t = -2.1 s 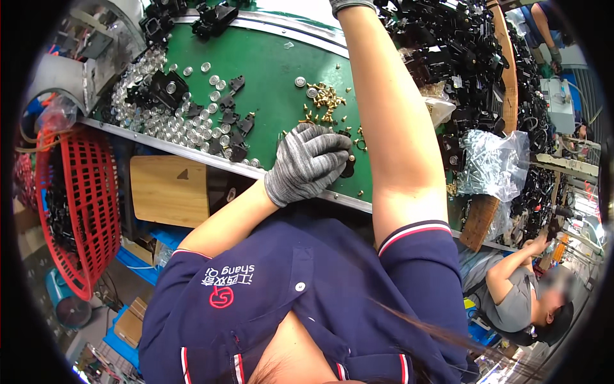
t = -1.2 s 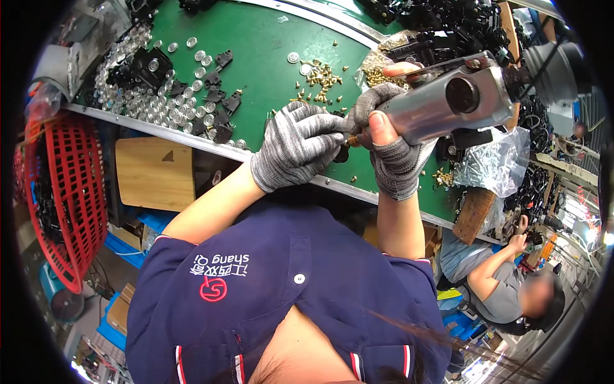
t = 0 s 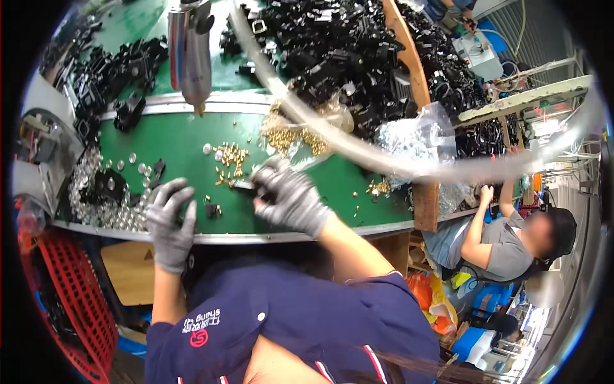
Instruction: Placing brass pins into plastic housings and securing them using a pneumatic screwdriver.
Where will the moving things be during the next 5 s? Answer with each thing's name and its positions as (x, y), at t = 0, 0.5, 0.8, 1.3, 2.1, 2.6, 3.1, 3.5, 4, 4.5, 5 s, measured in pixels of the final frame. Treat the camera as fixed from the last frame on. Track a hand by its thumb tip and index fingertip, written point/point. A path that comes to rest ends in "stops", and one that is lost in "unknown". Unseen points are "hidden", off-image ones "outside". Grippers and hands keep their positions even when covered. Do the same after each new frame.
black plastic housing: (255, 188) (385, 25) hidden hidden hidden hidden hidden hidden hidden hidden hidden
black plastic housing: (129, 112) (129, 112) (129, 112) (130, 113) (250, 197) (268, 220) (256, 224) stops
left hand: (191, 209)/(189, 193) (183, 211)/(181, 194) (209, 193)/(207, 178) (156, 127)/(144, 106) (248, 219)/(232, 176) (259, 232)/(265, 199) (230, 218)/(222, 193) (248, 216)/(250, 206) (253, 217)/(256, 206) (284, 203)/(290, 192) (243, 174)/(242, 171)
right hand: (262, 194)/(260, 165) (372, 38)/(377, 29) (228, 201)/(217, 175) (256, 182)/(257, 175) (249, 214)/(250, 173) (280, 196)/(272, 186) (224, 179)/(214, 164) (266, 201)/(262, 194) (291, 182)/(291, 171) (293, 176)/(293, 169) (293, 176)/(291, 168)

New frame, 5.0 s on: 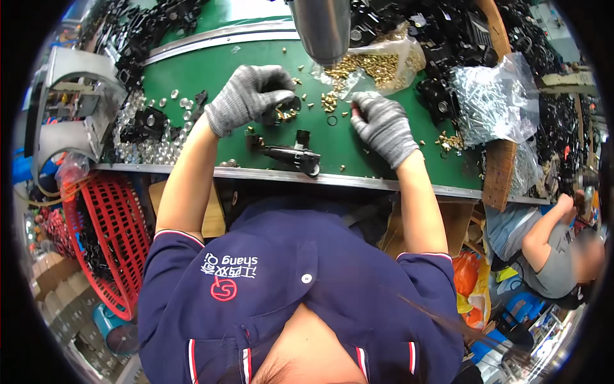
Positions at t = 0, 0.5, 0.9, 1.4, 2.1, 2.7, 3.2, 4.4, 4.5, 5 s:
silver pneumatic screwdriver: (321, 26) hidden hidden hidden hidden hidden outside (445, 85) (446, 85) (440, 79)
black plastic housing: (296, 156) (296, 156) (296, 156) (303, 165) (306, 168) (308, 163) (307, 163) (309, 166) stops
small black plastic cover plate: hidden (253, 101) (265, 118) (308, 161) (311, 160) (314, 164) (313, 166) stops
left hand: (293, 102)/(292, 99) (251, 100)/(248, 92) (267, 123)/(266, 108) (303, 165)/(306, 155) (308, 160)/(300, 152) (308, 158)/(290, 164) (307, 159)/(294, 162) (310, 161)/(304, 155) stops
right hand: (353, 112)/(353, 103) (365, 107)/(365, 106) (330, 157)/(336, 147) (309, 178)/(322, 160) (315, 157)/(312, 153) outside (248, 8)/outside (300, 144)/(293, 97) (303, 149)/(293, 99) (301, 144)/(304, 95)

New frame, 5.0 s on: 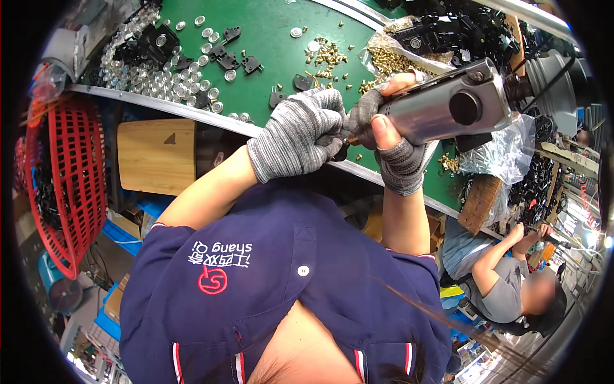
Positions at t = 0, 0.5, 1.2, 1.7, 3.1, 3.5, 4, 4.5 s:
black plastic housing: (334, 148) (325, 132) (522, 36) hidden hidden hidden hidden hidden
left hand: (336, 140)/(336, 130) (303, 135)/(317, 100) (249, 48)/(300, 37) outside outside unknown
right hand: (365, 123)/(381, 77) (350, 125)/(379, 73) (506, 27)/(521, 24) (422, 63)/(432, 38) outside outside outside outside

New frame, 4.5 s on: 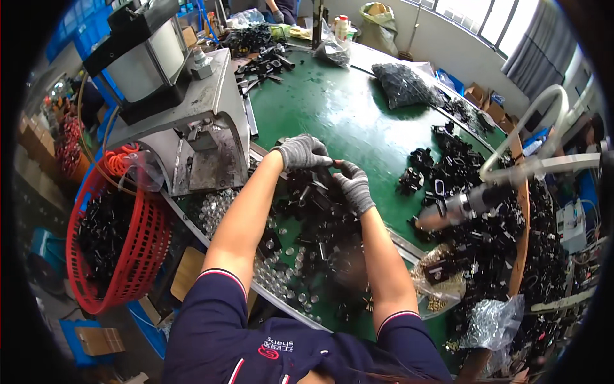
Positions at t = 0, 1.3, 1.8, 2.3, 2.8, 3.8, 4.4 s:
black plastic housing: hidden (341, 269) (374, 342) (372, 336) (375, 335) stops
bunch of black plastic housings: (315, 206) (303, 219) stops
small black plastic cover plate: hidden (360, 306) (360, 306) (360, 306) (364, 294) hidden (383, 337)
left hand: (325, 164)/(322, 159) (333, 278)/(345, 258) (369, 333)/(373, 324) (354, 334)/(365, 321) (348, 303)/(363, 299) (345, 299)/(347, 289) (372, 338)/(382, 334)
right hand: (332, 176)/(332, 162) (358, 315)/(370, 297) (368, 352)/(386, 323) (395, 320)/(401, 310) (396, 311)/(401, 306) (389, 314)/(392, 309) (392, 338)/(394, 333)

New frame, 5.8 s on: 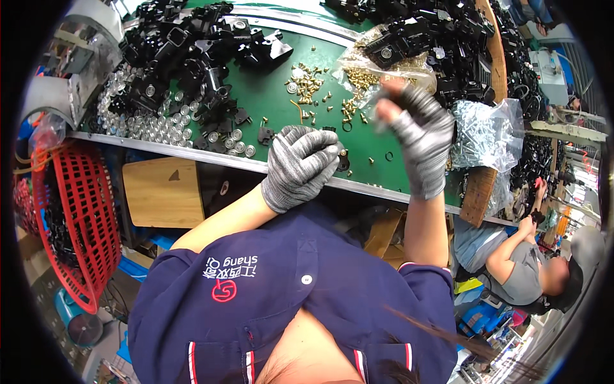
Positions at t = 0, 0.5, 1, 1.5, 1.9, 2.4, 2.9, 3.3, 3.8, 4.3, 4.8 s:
silver pneumatic screwdriver: hidden outside (442, 122) (439, 125) (434, 117) (450, 116) (436, 106) (422, 98) outside stops
black plastic housing: (334, 157) (336, 157) (337, 159) (337, 160) (335, 160) (336, 159) (336, 161) (335, 160) (318, 153) (492, 20) hidden
black plastic housing: (267, 51) (267, 51) (267, 51) (267, 51) (267, 51) (267, 51) (267, 51) (267, 51) (266, 50) (276, 37) (331, 151)
left hand: (334, 162)/(337, 152) (337, 162)/(338, 155) (334, 161)/(338, 152) (336, 162)/(339, 153) (334, 161)/(338, 153) (334, 161)/(338, 152) (336, 162)/(338, 155) (335, 160)/(336, 154) (277, 72)/(287, 43) (276, 66)/(281, 37) (317, 157)/(318, 118)
right hand: (375, 105)/(379, 84) outside (378, 122)/(389, 83) (370, 130)/(379, 92) (382, 122)/(388, 79) (393, 122)/(403, 80) (365, 133)/(370, 83) (360, 120)/(371, 76) (324, 158)/(326, 126) (474, 20)/(486, 13) (322, 169)/(329, 126)

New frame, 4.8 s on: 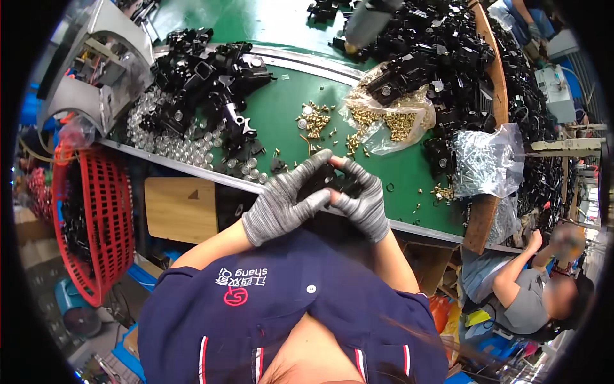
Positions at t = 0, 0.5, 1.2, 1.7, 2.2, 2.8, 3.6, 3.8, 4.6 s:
small black plastic cover plate: (278, 165) (278, 165) (278, 165) (278, 165) (284, 169) (311, 163) (337, 180) (340, 184) (341, 185)
left hand: (318, 186)/(320, 151) (305, 184)/(324, 159) (317, 180)/(317, 151) (260, 165)/(267, 148) (277, 173)/(288, 162) (309, 176)/(313, 155) (329, 181)/(336, 170) (331, 185)/(336, 176) (334, 185)/(337, 179)
right hand: (322, 197)/(330, 158) (331, 194)/(333, 167) (333, 174)/(340, 175) (351, 150)/(355, 145) (359, 156)/(358, 152) (323, 174)/(324, 164) (357, 189)/(356, 184) (352, 187)/(352, 182) (355, 163)/(356, 148)

